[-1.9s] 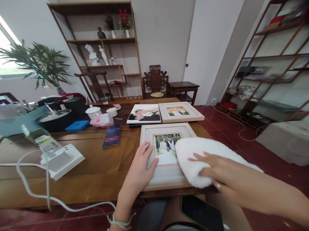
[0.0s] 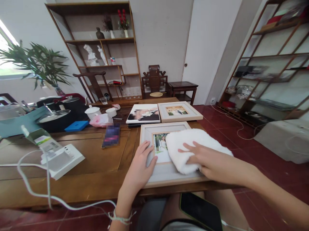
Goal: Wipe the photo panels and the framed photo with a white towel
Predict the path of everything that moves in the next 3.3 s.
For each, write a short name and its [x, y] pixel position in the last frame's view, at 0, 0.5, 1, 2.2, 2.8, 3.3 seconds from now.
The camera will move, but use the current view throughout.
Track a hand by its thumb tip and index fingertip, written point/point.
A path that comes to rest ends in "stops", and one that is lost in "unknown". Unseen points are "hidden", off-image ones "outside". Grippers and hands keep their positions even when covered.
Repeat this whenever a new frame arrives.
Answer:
white towel: [192, 148] [185, 143] [181, 131] [186, 135] [182, 139] [177, 135]
right hand: [206, 166]/[186, 169] [198, 162]/[179, 160] [189, 146]/[174, 146] [193, 150]/[175, 150] [195, 157]/[176, 157] [185, 149]/[169, 149]

